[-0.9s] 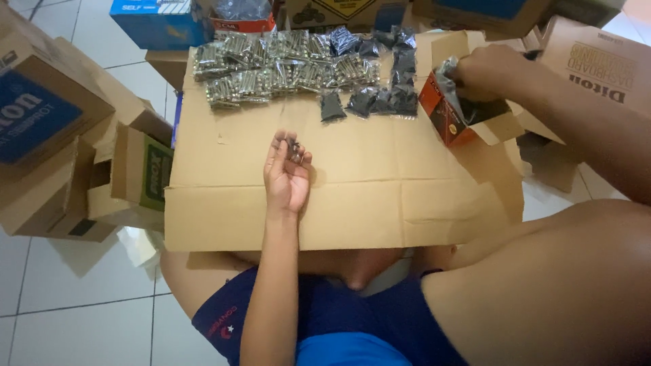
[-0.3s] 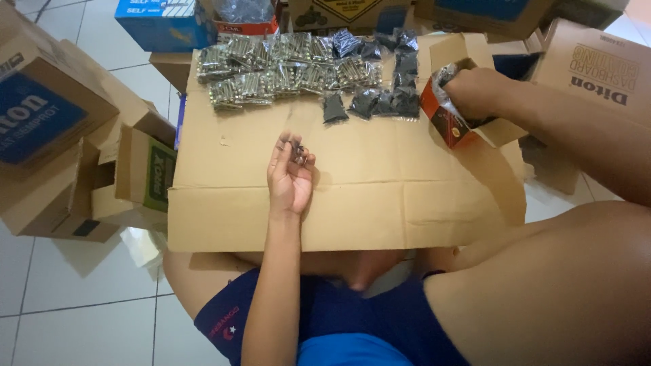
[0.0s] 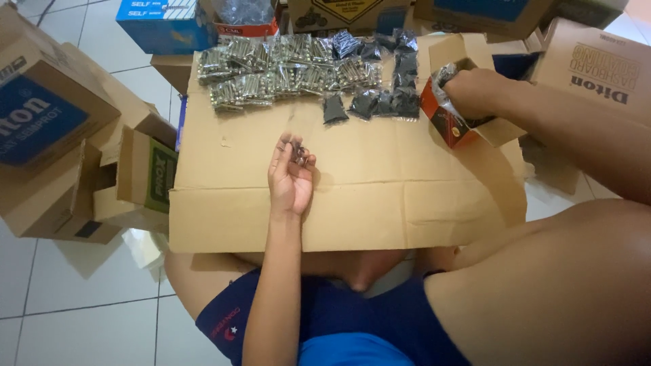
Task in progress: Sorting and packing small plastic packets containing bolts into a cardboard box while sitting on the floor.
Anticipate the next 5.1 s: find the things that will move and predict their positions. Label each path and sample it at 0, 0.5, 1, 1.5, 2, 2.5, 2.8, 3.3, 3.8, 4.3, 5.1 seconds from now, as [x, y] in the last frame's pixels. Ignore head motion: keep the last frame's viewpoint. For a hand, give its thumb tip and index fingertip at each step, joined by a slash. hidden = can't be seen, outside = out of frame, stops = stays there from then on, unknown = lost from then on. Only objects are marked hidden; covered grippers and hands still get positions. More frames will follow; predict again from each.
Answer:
handful of small black screws: [299, 154] [301, 155] [299, 156] [299, 155] [300, 155] [299, 154] [299, 154] [300, 155] [300, 153] [299, 155] [327, 150]
left hand: [286, 147]/[287, 134] [288, 148]/[289, 134] [288, 149]/[288, 135] [288, 148]/[289, 135] [288, 149]/[289, 135] [287, 148]/[288, 135] [288, 148]/[288, 135] [288, 149]/[289, 136] [288, 148]/[288, 135] [288, 149]/[288, 136] [316, 143]/[312, 126]
right hand: [463, 100]/[465, 99] [461, 101]/[463, 99] [465, 101]/[466, 100] [469, 102]/[470, 101] [467, 101]/[468, 100] [465, 102]/[469, 102] [458, 104]/[457, 102] [457, 100]/[462, 101] [456, 99]/[461, 96] [463, 101]/[466, 98] [460, 72]/[453, 65]

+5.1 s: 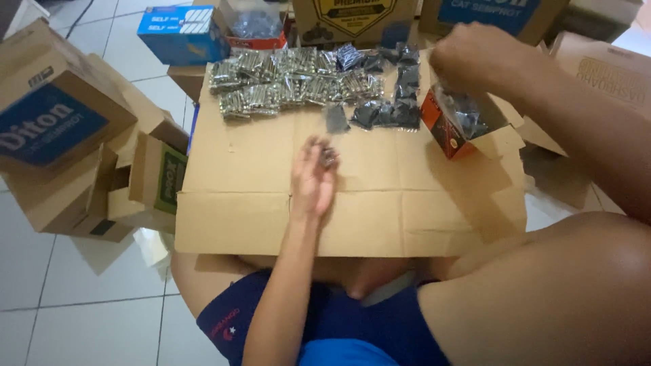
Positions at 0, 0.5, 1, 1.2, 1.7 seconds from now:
handful of small black screws: [328, 157] [369, 147] stops
small empty clear plastic packet: hidden [381, 113] [377, 117] [382, 115] [375, 126]
left hand: [316, 150]/[314, 134] [358, 144]/[360, 131] stops
right hand: [457, 84]/[450, 77] [394, 102]/[391, 96] [388, 103]/[389, 95] [392, 100]/[390, 93] [385, 122]/[388, 118]

